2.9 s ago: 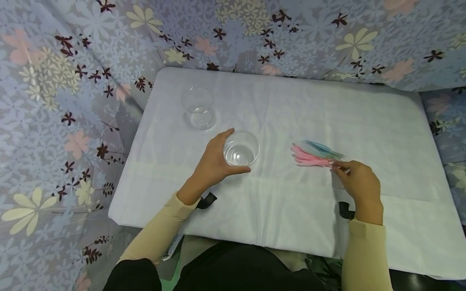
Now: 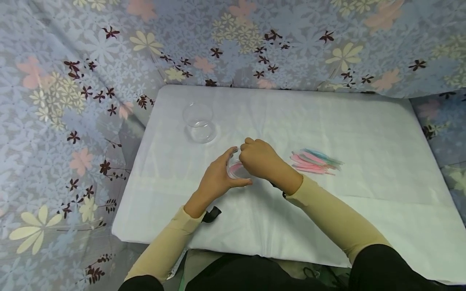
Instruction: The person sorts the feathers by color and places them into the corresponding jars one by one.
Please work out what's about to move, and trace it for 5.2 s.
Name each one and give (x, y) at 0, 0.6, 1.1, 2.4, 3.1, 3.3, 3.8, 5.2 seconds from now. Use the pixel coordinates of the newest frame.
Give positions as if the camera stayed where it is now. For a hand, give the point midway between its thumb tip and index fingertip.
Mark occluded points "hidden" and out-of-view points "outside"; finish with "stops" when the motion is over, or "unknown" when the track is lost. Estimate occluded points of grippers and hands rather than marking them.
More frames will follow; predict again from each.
pink feather: hidden hidden (313, 170) (310, 166) (261, 153) (250, 162) (245, 169) (252, 173)
right hand: (251, 161) (262, 154) (336, 170) (333, 174) (289, 148) (275, 155) (263, 165) (337, 167)

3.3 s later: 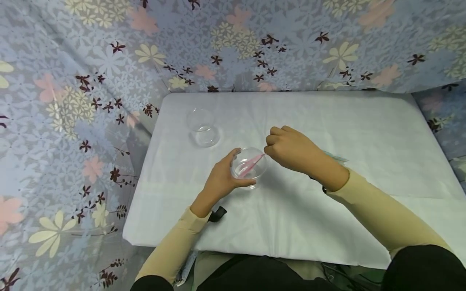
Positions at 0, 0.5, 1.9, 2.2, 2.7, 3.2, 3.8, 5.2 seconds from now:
pink feather: (252, 162) (247, 169) (254, 173) (254, 173) (254, 173) (254, 173) (254, 173) hidden
pink feather: hidden hidden hidden hidden (316, 162) (316, 163) (314, 155) (246, 171)
right hand: (276, 154) (265, 165) (339, 164) (344, 173) (335, 167) (336, 167) (336, 159) (262, 164)

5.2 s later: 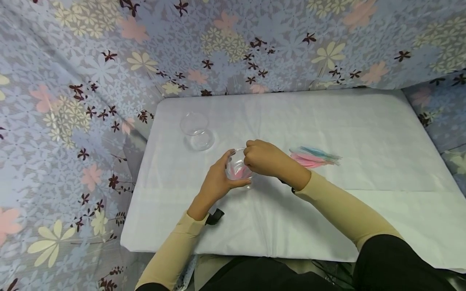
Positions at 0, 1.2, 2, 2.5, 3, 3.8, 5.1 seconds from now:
pink feather: hidden hidden (306, 158) (306, 159) (310, 144) (247, 163) (245, 170)
right hand: (255, 165) (321, 161) (330, 162) (330, 163) (331, 147) (267, 156) (270, 157)

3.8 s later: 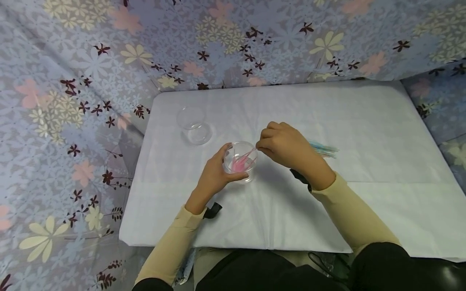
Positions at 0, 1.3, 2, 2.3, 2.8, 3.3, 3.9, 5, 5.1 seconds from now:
pink feather: hidden hidden (305, 159) (305, 159) (306, 157) (302, 149) (247, 154) (241, 165) (241, 165)
right hand: (265, 149) (268, 151) (327, 159) (325, 158) (328, 160) (321, 150) (268, 147) (251, 160) (248, 160)

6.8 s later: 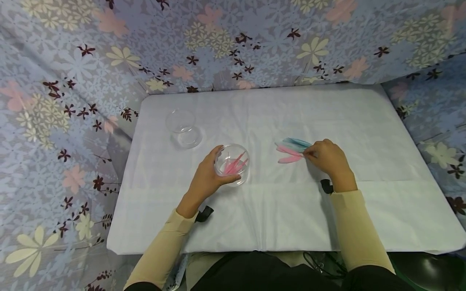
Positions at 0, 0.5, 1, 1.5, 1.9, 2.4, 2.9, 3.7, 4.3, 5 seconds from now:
pink feather: (291, 152) (290, 152) (292, 140) (240, 156) (234, 163) (231, 167) (230, 168) (234, 167) stops
right hand: (310, 156) (309, 159) (310, 147) (264, 153) (248, 157) (241, 165) (237, 166) (309, 162) (314, 159) (315, 160)

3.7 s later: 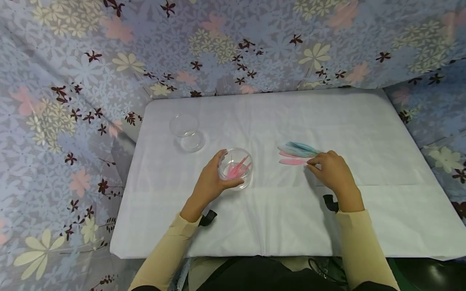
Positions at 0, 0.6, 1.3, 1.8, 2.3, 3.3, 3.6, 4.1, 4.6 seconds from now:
pink feather: (293, 162) (294, 161) (294, 161) (294, 145) (253, 152) (234, 169) stops
right hand: (312, 165) (317, 162) (317, 164) (316, 148) (279, 147) (246, 161) (274, 149) (313, 162) (312, 155)

